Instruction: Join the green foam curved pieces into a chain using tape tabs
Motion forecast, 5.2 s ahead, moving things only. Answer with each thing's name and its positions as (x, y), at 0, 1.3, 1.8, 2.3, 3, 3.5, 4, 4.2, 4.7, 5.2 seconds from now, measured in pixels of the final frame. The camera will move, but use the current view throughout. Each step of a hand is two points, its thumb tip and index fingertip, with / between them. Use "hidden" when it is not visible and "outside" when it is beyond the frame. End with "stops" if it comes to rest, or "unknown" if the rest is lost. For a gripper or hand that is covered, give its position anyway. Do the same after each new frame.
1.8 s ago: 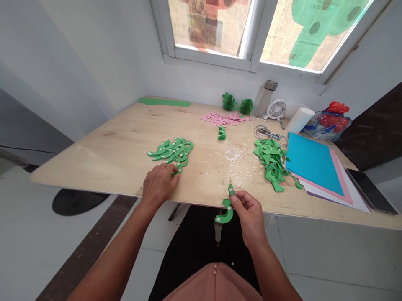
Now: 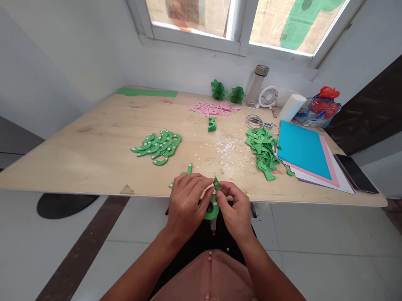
layered green foam chain: (214, 202) (212, 211) (213, 211) (213, 210) (213, 209) (214, 206) (217, 207) (220, 206) (222, 202) (218, 206)
left hand: (211, 188)/(216, 184) (210, 191)/(213, 192) (211, 192)/(212, 194) (210, 191)/(212, 191) (213, 188)/(210, 189) (211, 188)/(212, 192) (214, 188)/(212, 192) (215, 186)/(214, 191) (207, 174)/(207, 177) (204, 175)/(206, 170)
right hand: (218, 192)/(214, 187) (217, 199)/(211, 194) (217, 200)/(212, 195) (217, 199)/(212, 194) (218, 199)/(213, 192) (221, 197)/(215, 189) (220, 195)/(216, 189) (221, 192)/(218, 186) (225, 191)/(222, 186) (222, 194)/(219, 188)

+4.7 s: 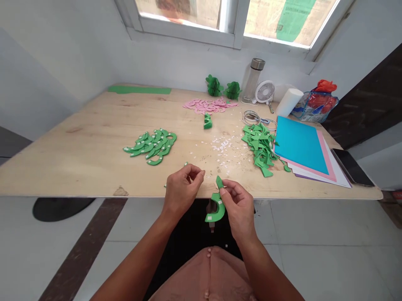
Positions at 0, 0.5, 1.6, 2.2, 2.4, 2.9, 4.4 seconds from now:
layered green foam chain: (218, 201) (215, 205) (209, 207) (209, 207) (208, 208) (209, 210) (212, 202)
curved green foam piece with tape tabs: (180, 175) (180, 175) (180, 175) (180, 175) (180, 175) (180, 175) (198, 204)
left hand: (203, 173)/(203, 176) (199, 174)/(202, 169) (212, 189)/(209, 190) (212, 190)/(209, 190) (213, 189)/(208, 191) (196, 180)/(194, 182) (199, 198)/(198, 198)
right hand: (221, 190)/(218, 185) (218, 193)/(215, 187) (214, 195)/(209, 193) (214, 195)/(210, 195) (214, 196)/(210, 196) (215, 194)/(213, 197) (216, 189)/(213, 190)

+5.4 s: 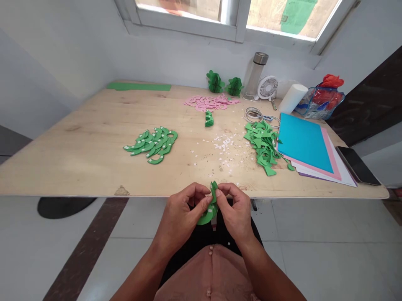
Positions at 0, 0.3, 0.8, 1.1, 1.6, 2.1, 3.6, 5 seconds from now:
left hand: (211, 198)/(210, 199) (210, 197)/(210, 192) (211, 197)/(211, 193) (213, 197)/(211, 193) (212, 196)/(212, 191) (210, 196)/(212, 191) (206, 209)/(211, 198) (206, 208)/(207, 199)

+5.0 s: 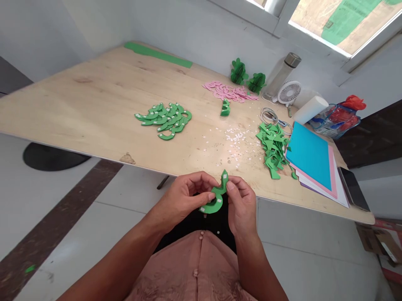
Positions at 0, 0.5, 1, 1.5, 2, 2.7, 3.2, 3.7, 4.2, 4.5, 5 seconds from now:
layered green foam chain: (219, 196) (216, 194) (216, 194) (216, 193) (216, 196) (217, 202) (218, 203) (219, 203) (221, 197) (219, 183) (219, 183)
left hand: (218, 196)/(219, 188) (219, 192)/(217, 186) (218, 193)/(217, 186) (220, 187)/(214, 189) (220, 190)/(213, 193) (220, 198)/(214, 201) (220, 198)/(213, 201) (222, 199)/(215, 201) (223, 191)/(217, 196) (220, 180)/(216, 183) (222, 180)/(217, 182)
right hand: (227, 183)/(225, 181) (219, 190)/(220, 181) (218, 190)/(219, 182) (217, 190)/(219, 182) (220, 187)/(220, 186) (222, 188)/(221, 187) (223, 190)/(221, 185) (224, 185)/(220, 185) (231, 181)/(224, 173) (219, 190)/(215, 185) (221, 189)/(217, 192)

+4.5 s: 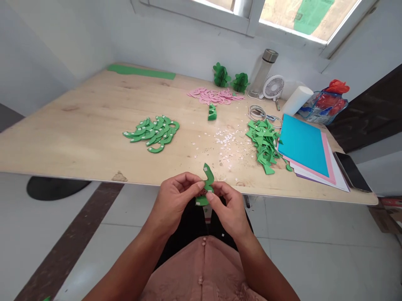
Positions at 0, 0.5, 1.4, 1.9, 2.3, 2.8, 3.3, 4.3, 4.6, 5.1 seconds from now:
layered green foam chain: (207, 186) (207, 186) (207, 186) (211, 196) (213, 195) stops
left hand: (207, 183)/(204, 187) (208, 184)/(205, 186) (205, 183)/(201, 186) (209, 191)/(206, 194) (209, 189)/(211, 188) (213, 190)/(211, 183) (211, 187)/(212, 182) stops
right hand: (208, 194)/(204, 190) (210, 193)/(208, 196) (213, 191)/(208, 188) (211, 193)/(209, 189) (214, 191)/(212, 187) (213, 189)/(211, 186) (217, 186)/(213, 184) stops

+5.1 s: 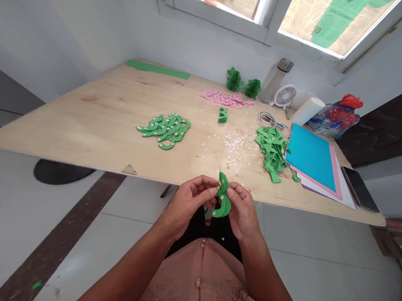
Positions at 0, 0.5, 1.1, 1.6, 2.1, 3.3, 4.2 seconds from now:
layered green foam chain: (223, 196) (224, 196) (223, 198) (223, 199) (219, 193) (212, 187) (210, 182)
left hand: (221, 190)/(220, 187) (217, 187)/(219, 187) (219, 191)/(217, 196) (220, 194)/(218, 199) (217, 190)/(212, 195) (213, 186)/(207, 189) (207, 182)/(203, 182)
right hand: (228, 190)/(223, 189) (228, 190)/(225, 189) (227, 191)/(223, 190) (226, 192)/(223, 191) (225, 196)/(223, 191) (219, 205)/(219, 196) (223, 208)/(214, 192)

